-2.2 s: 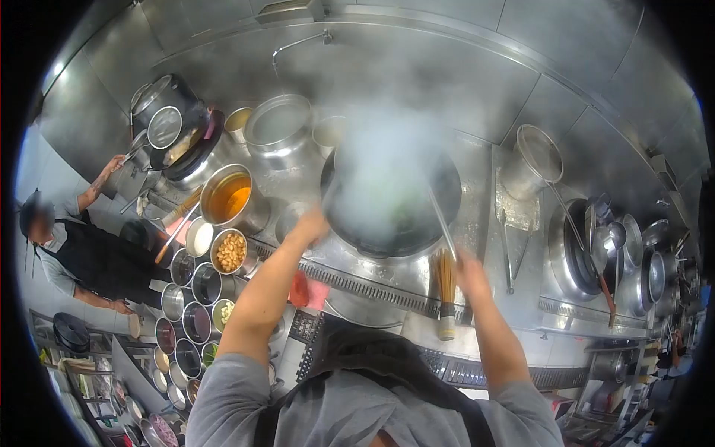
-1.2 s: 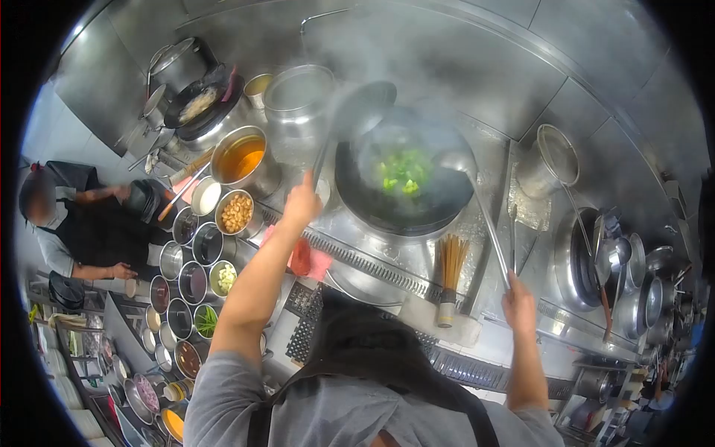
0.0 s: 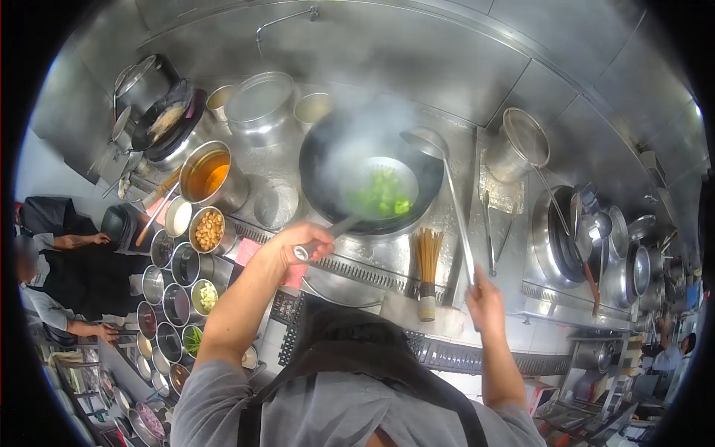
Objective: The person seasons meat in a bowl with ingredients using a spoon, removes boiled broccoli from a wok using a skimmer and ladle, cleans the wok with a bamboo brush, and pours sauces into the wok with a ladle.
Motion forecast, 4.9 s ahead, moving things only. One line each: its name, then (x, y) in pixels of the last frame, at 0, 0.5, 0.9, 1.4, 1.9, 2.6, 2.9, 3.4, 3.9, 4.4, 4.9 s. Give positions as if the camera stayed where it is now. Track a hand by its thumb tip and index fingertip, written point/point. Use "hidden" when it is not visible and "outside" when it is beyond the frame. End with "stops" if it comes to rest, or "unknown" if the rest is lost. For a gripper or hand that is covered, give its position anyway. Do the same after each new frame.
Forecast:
long steel ladle with wooden grip: (454, 196) (428, 222) (402, 178) (365, 188) (431, 225) (423, 235) (439, 237) (437, 211) (448, 249) (502, 262) (250, 151)
perforated steel skimmer: (366, 203) (272, 188) (258, 214) stops
large black wok: (372, 171) (372, 171) (372, 171) (372, 171) (372, 171) (367, 172) (356, 172) (358, 153) (379, 175) (367, 170) (363, 160)
small red cloth: (274, 267) (274, 267) (274, 267) (274, 267) (270, 256) (339, 235) (304, 233) (286, 215) (301, 241) (328, 224) (330, 219)
broccoli florets: (382, 194) (272, 176) (261, 202) (265, 198) stops
left hand: (328, 236)/(332, 236) (241, 257)/(246, 245) (237, 266)/(241, 263) (268, 258)/(263, 250) (278, 249)/(274, 241) (345, 223)/(343, 215) (312, 227)/(310, 219) (288, 217)/(287, 196) (303, 247)/(298, 225) (335, 215)/(335, 208) (326, 206)/(327, 208)
right hand: (472, 290)/(479, 265) (482, 292)/(478, 270) (417, 241)/(421, 219) (414, 249)/(408, 225) (441, 307)/(447, 287) (433, 323)/(441, 301) (462, 325)/(468, 302) (473, 293)/(475, 267) (461, 315)/(468, 288) (521, 348)/(526, 323) (312, 218)/(300, 191)

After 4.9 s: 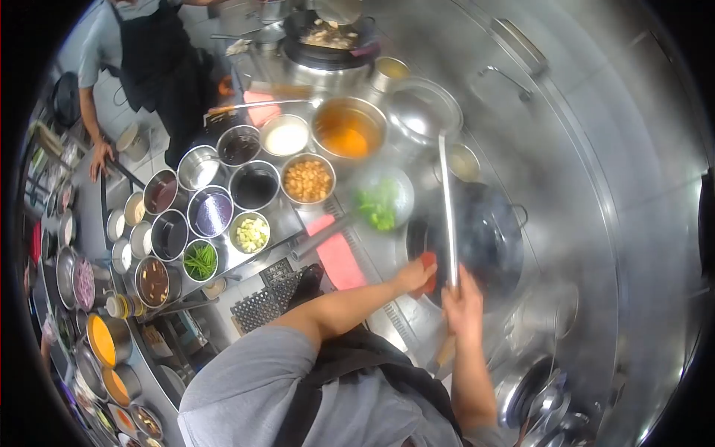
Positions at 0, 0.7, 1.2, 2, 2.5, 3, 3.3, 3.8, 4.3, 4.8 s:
long steel ladle with wooden grip: (447, 184) (448, 199) (429, 218) (202, 187) (193, 183) (273, 171) (442, 258) (337, 172) (297, 160) (298, 160)
small red cloth: (426, 273) (342, 251) (339, 263) stops
left hand: (436, 264)/(428, 261) (347, 260)/(335, 238) (312, 289)/(308, 274) (191, 254)/(192, 243) (186, 239)/(189, 228) (214, 210)/(219, 201) (250, 173)/(255, 163) (264, 148)/(266, 155) (268, 150)/(269, 153) (268, 150)/(269, 149)
right hand: (450, 284)/(461, 260) (449, 278)/(450, 256) (445, 318)/(452, 296) (231, 238)/(231, 211) (214, 227)/(220, 213) (296, 284)/(296, 254) (400, 342)/(414, 322) (335, 285)/(348, 255) (317, 232)/(323, 200) (302, 238)/(315, 207)

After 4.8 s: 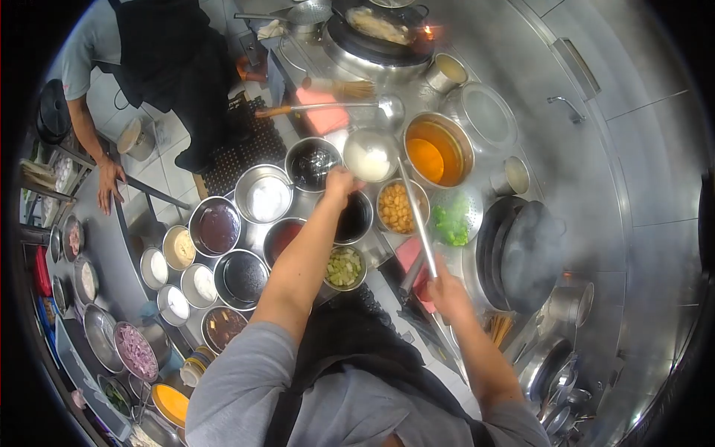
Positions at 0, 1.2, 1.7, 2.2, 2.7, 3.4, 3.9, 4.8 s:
long steel ladle with wooden grip: (412, 199) (411, 200) (405, 207) (415, 203) (408, 209) (419, 210) (452, 223) (532, 302)
perforated steel skimmer: (449, 227) (449, 227) (449, 227) (449, 227) (449, 227) (449, 227) (449, 227) (462, 253)
broccoli florets: (452, 221) (452, 221) (452, 221) (452, 221) (452, 221) (452, 221) (452, 221) (477, 257)
left hand: (354, 172)/(354, 170) (352, 170)/(352, 169) (353, 169)/(352, 168) (352, 183)/(351, 180) (341, 262)/(342, 256) (337, 263)/(338, 257) (376, 264)/(372, 260) (444, 312)/(443, 303)
right hand: (428, 284)/(436, 252) (428, 284)/(434, 250) (420, 284)/(426, 252) (432, 287)/(438, 255) (421, 286)/(425, 250) (432, 290)/(430, 259) (458, 301)/(451, 269) (511, 344)/(521, 331)

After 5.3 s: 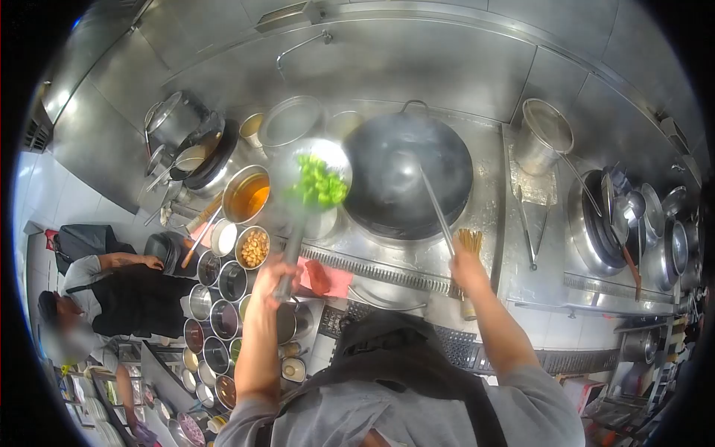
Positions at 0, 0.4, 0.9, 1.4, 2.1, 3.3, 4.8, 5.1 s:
long steel ladle with wooden grip: (432, 199) (459, 222) (454, 193) (427, 209) (470, 229) (426, 238) (384, 248) (408, 230)
perforated steel skimmer: (312, 192) (356, 170) (296, 214) (310, 221) stops
large black wok: (407, 175) (407, 175) (407, 175) (407, 175) (407, 175) (368, 205) (354, 208) (350, 192)
small red cloth: (317, 277) (317, 277) (317, 277) (317, 277) (345, 242) (330, 270) (333, 274) (339, 250)
broccoli florets: (316, 183) (373, 166) (395, 163) (396, 181) (399, 183) (362, 167) (347, 199) (361, 169)
left hand: (291, 267)/(293, 258) (344, 229)/(336, 212) (288, 267)/(288, 264) (308, 269)/(298, 262) (348, 230)/(353, 232) (340, 266)/(335, 257) (340, 265)/(341, 255) (345, 246)/(345, 237)
right hand: (455, 259)/(457, 234) (484, 295)/(485, 270) (473, 259)/(476, 233) (490, 247)/(474, 225) (489, 311)/(495, 290) (469, 332)/(475, 304) (413, 308)/(407, 297) (426, 311)/(429, 289)

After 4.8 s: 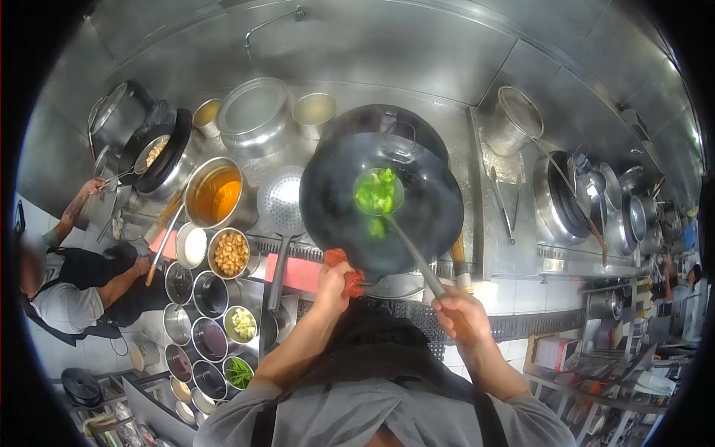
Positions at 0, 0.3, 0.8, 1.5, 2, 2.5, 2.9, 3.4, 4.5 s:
long steel ladle with wooden grip: (407, 241) (435, 221) (434, 227) (402, 207) (312, 222) (253, 436) outside outside outside
large black wok: (381, 203) (379, 185) (380, 154) stops
small red cloth: (344, 274) (345, 247) (337, 255) (345, 225) (307, 266) hidden hidden hidden hidden
broccoli florets: (377, 193) (405, 162) (399, 164) (372, 154) (273, 208) (247, 438) outside outside outside
left hand: (351, 263)/(349, 252) (351, 241)/(349, 232) (343, 254)/(333, 235) (343, 212)/(339, 212) (315, 269)/(298, 266) (359, 414)/(354, 414) outside outside outside
right hand: (450, 297)/(435, 287) (470, 298)/(459, 276) (471, 301)/(460, 279) (442, 291)/(434, 266) (439, 294)/(415, 271) (383, 387)/(358, 382) outside outside outside

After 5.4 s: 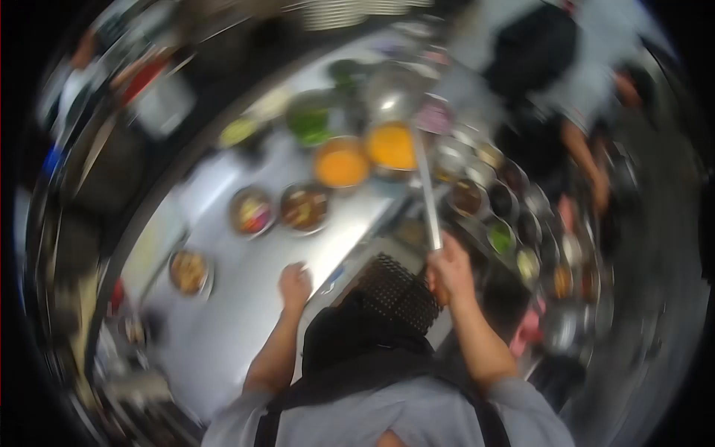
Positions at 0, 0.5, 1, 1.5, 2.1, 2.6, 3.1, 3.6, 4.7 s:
long steel ladle with wooden grip: (423, 168) (583, 359) (603, 371) (607, 336) (600, 380) (599, 391) (608, 334) (592, 399) (565, 395)
bamboo wok brush: (499, 427) (499, 427) (499, 427) (499, 427) (499, 427) (499, 427) (499, 427) (499, 427) (480, 435)
left hand: (303, 269)/(302, 262) (409, 285)/(411, 281) (414, 289)/(413, 287) (454, 283)/(452, 280) (403, 261)/(398, 264) (438, 270)/(437, 270) (403, 302)/(403, 300) (447, 273)/(448, 273) (564, 382)/(562, 380)
right hand: (430, 254)/(435, 231) (552, 384)/(560, 382) (593, 390)/(594, 388) (598, 341)/(597, 342) (594, 389)/(592, 388) (580, 402)/(582, 404) (602, 335)/(600, 336) (581, 405)/(579, 406) (470, 435)/(467, 438)

